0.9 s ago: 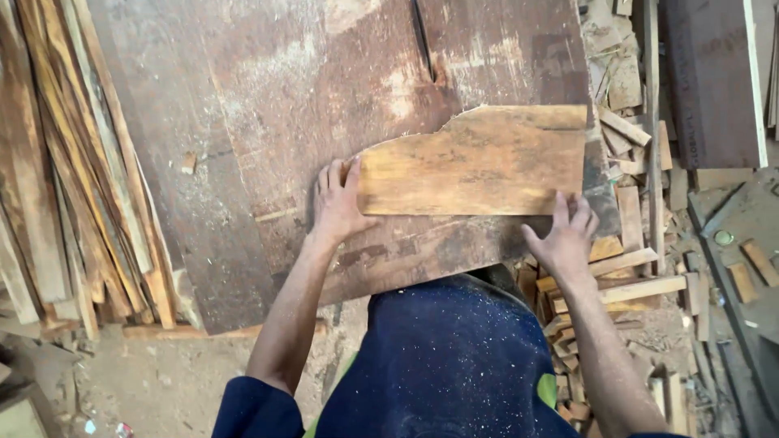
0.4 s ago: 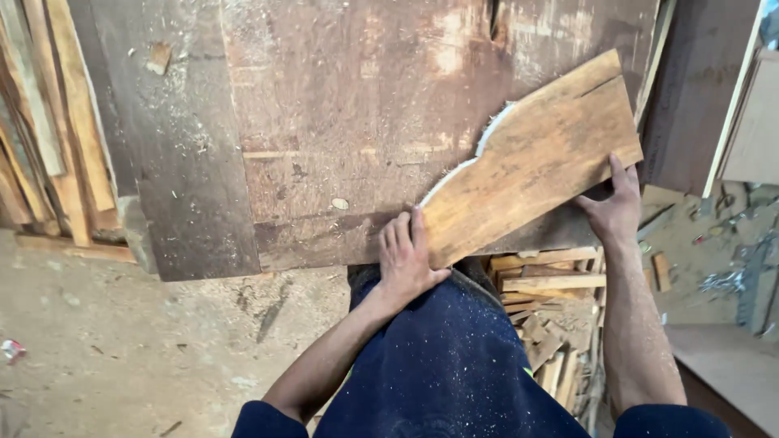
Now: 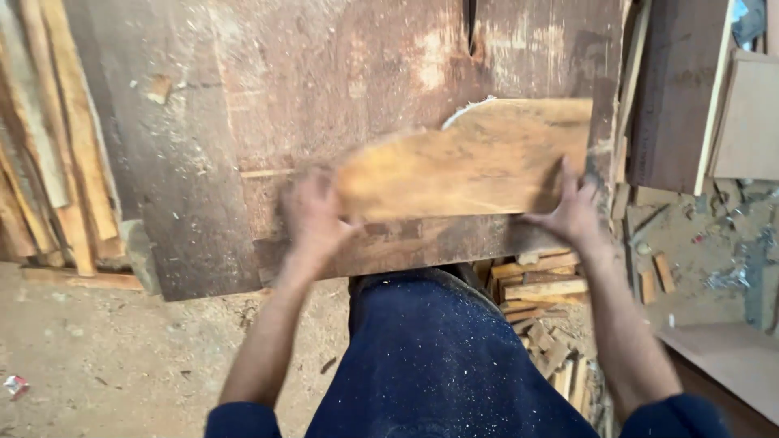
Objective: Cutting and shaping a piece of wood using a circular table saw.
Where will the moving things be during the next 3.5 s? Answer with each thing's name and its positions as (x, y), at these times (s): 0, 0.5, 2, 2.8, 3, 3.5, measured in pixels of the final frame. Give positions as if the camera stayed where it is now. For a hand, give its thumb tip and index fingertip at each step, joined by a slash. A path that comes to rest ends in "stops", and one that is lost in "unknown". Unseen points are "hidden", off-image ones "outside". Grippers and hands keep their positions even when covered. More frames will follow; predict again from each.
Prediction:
curved-edge wooden board: (477, 161) (391, 106) outside outside outside (430, 6)
left hand: (360, 214)/(334, 171) (413, 245)/(376, 168) (400, 121)/(378, 18) (404, 131)/(384, 31) (408, 117)/(383, 19) (423, 143)/(394, 46)
right hand: (520, 220)/(570, 160) (467, 221)/(488, 181) (476, 117)/(473, 96) (480, 125)/(474, 107) (484, 102)/(478, 84) (493, 129)/(489, 110)

